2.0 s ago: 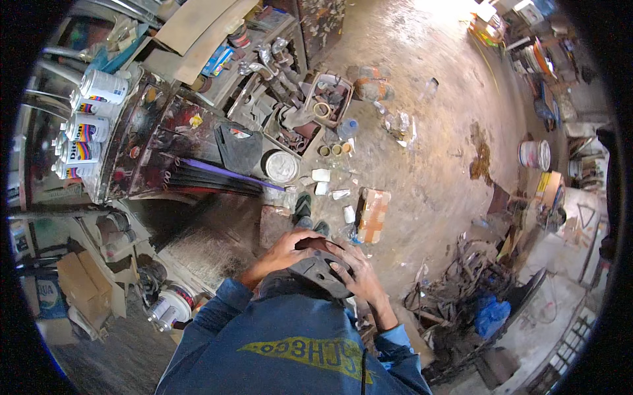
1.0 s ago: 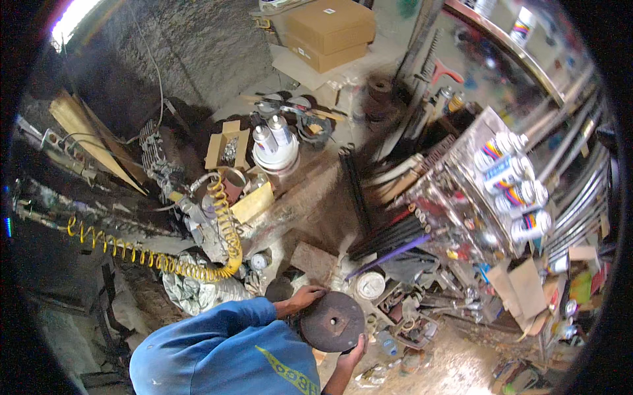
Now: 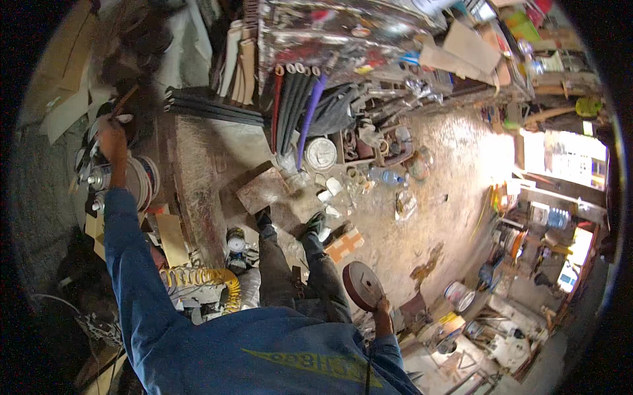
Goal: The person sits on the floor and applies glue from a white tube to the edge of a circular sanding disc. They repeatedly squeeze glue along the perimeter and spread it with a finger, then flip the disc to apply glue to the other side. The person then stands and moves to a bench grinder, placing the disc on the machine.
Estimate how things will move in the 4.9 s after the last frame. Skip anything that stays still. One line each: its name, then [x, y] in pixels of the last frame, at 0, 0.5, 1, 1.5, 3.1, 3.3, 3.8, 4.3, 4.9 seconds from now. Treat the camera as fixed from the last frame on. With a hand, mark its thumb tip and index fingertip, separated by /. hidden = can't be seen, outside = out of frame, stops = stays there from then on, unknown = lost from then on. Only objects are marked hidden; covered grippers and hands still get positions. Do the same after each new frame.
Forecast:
round sanding disc with red abrasive rim: [363, 286] [344, 237] [323, 187] [328, 188] [328, 188] [328, 188] [329, 187] [326, 192] [341, 202]
small white glue bottle with nozzle: hidden hidden [327, 185] hidden [332, 191] [337, 193] [345, 199] [341, 205] [365, 200]
left hand: [114, 119]/[108, 120] [228, 197]/[221, 189] [323, 195]/[329, 192] [348, 191]/[350, 180] [333, 197]/[340, 198] [339, 198]/[345, 198] [329, 181]/[333, 173] [321, 188]/[325, 177] [339, 199]/[340, 195]
right hand: [378, 293]/[380, 294] [355, 243]/[364, 236] [332, 193]/[333, 186] [353, 194]/[352, 189] [369, 218]/[373, 213] [342, 207]/[349, 196] [342, 194]/[340, 195] [341, 198]/[341, 196] [363, 194]/[361, 194]

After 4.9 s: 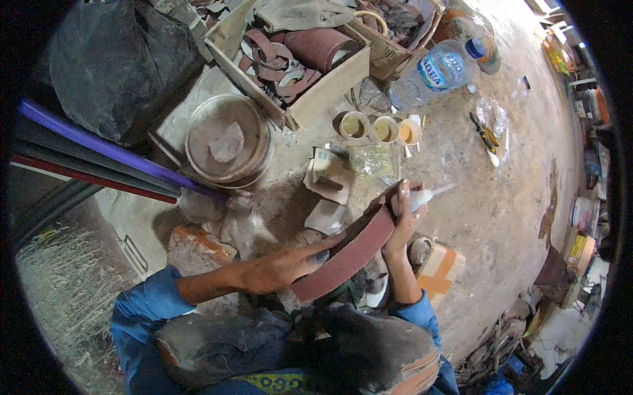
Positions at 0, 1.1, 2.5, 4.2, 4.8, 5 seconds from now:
round sanding disc with red abrasive rim: [346, 253] [338, 205] [318, 206] [322, 214] stops
small white glue bottle with nozzle: [417, 199] [385, 208] [404, 222] [413, 221] [413, 215] [411, 214]
left hand: [321, 266]/[333, 233] [320, 202]/[318, 174] [326, 255]/[303, 177] [324, 255]/[313, 186] [323, 247]/[310, 181] [323, 250]/[311, 182]
right hand: [401, 186]/[396, 189] [342, 217]/[378, 179] [416, 220]/[411, 211] [428, 220]/[425, 210] [426, 213]/[417, 205] [422, 214]/[416, 203]

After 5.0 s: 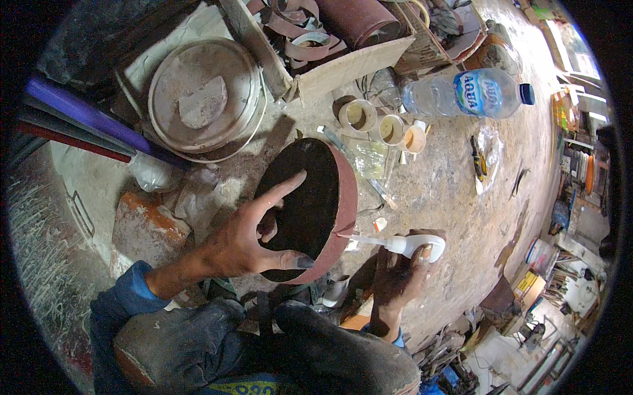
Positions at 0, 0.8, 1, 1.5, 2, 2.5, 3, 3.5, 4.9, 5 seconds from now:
round sanding disc with red abrasive rim: [307, 211] [305, 216] [299, 215] [284, 210] [289, 215] [289, 218] [298, 217] [305, 222] stops
small white glue bottle with nozzle: [414, 246] [429, 248] [437, 212] [414, 194] hidden hidden hidden [413, 193] stops
left hand: [304, 266]/[302, 175] [292, 273]/[290, 178] [285, 280]/[279, 173] [270, 269]/[255, 170] [269, 267]/[259, 175] [274, 272]/[264, 178] [290, 270]/[284, 178] [297, 279]/[293, 184] stops
right hand: [426, 249]/[416, 229] [447, 249]/[429, 238] [438, 216]/[437, 206] [411, 188]/[421, 188] [385, 131]/[391, 122] [386, 132]/[388, 122] [374, 242]/[378, 233] [334, 260]/[337, 253] [347, 259]/[343, 248] [348, 260]/[343, 248]

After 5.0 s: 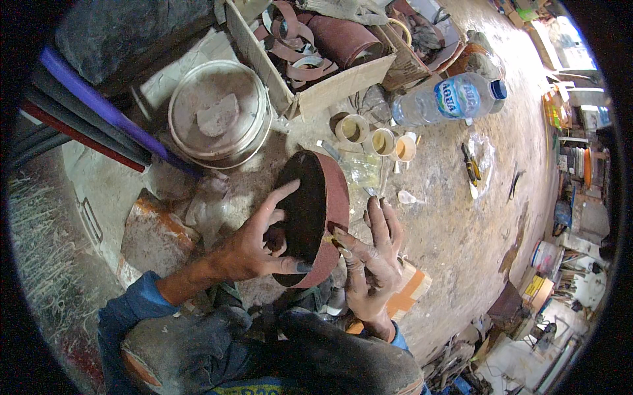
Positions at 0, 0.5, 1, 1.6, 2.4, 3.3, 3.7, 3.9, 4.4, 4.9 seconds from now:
round sanding disc with red abrasive rim: [311, 219] [313, 228] [311, 228] [296, 224] [359, 80] [297, 221] [302, 206] [307, 206] stops
small white glue bottle with nozzle: [407, 197] [407, 197] [407, 197] [407, 197] [407, 197] [407, 197] [407, 198] [408, 200] [393, 266] [395, 264]
small cup of yellow powder: [382, 142] [382, 142] [382, 142] [382, 142] [399, 158] [377, 148] [374, 152] stops
left hand: [304, 269]/[297, 185] [301, 274]/[296, 193] [301, 273]/[296, 192] [274, 249]/[274, 187] [355, 149]/[408, 90] [279, 242]/[286, 182] [285, 234]/[285, 173] [292, 237]/[293, 173] [302, 238]/[297, 175] [300, 249]/[299, 178]
right hand: [347, 247]/[342, 236] [350, 273]/[341, 253] [355, 275]/[356, 271] [383, 165]/[386, 154] [382, 197]/[384, 167] [378, 167]/[376, 158] [407, 199]/[423, 201] [406, 193]/[409, 192] [401, 268]/[408, 259] [403, 263]/[407, 259]

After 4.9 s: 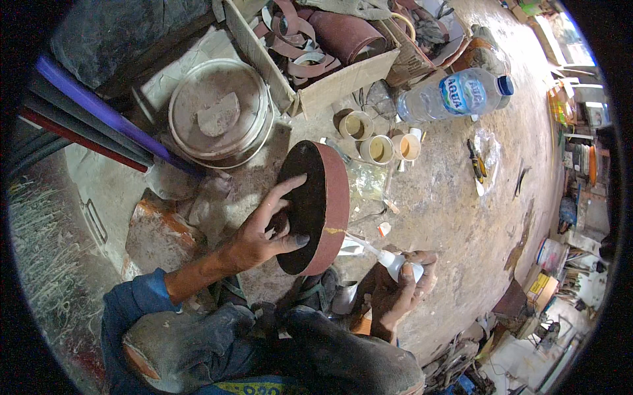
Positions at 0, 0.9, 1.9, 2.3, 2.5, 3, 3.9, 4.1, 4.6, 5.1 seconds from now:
round sanding disc with red abrasive rim: [313, 207] [315, 210] [314, 205] [311, 204] [310, 204] [311, 203] [300, 209] [304, 209] [305, 212] [314, 213]
small white glue bottle with nozzle: [400, 266] [395, 269] [398, 265] [398, 265] [401, 264] [401, 263] [407, 193] stops
left hand: [303, 249]/[302, 178] [312, 249]/[305, 181] [306, 243]/[303, 178] [305, 241]/[301, 175] [304, 241]/[301, 175] [304, 239]/[301, 174] [291, 239]/[286, 176] [296, 239]/[293, 176] [296, 243]/[294, 176] [307, 244]/[305, 178]
right hand: [407, 264]/[412, 259] [402, 265]/[408, 262] [406, 260]/[413, 259] [405, 263]/[409, 259] [405, 261]/[411, 257] [410, 258]/[415, 255] [405, 192]/[424, 197] [401, 181]/[415, 170] [378, 149]/[376, 141] [391, 160]/[393, 153]

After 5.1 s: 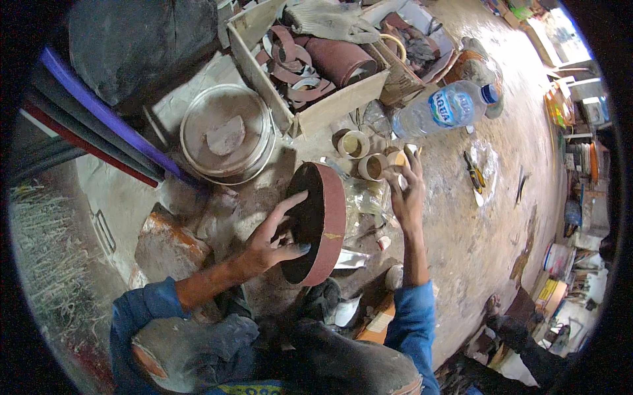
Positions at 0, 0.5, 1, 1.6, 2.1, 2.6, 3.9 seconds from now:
right hand: [386, 175]/[388, 169] [348, 251]/[351, 244] [350, 253]/[349, 250] [345, 253]/[345, 242] [349, 251]/[349, 243] [354, 250]/[352, 240] [352, 271]/[346, 269]

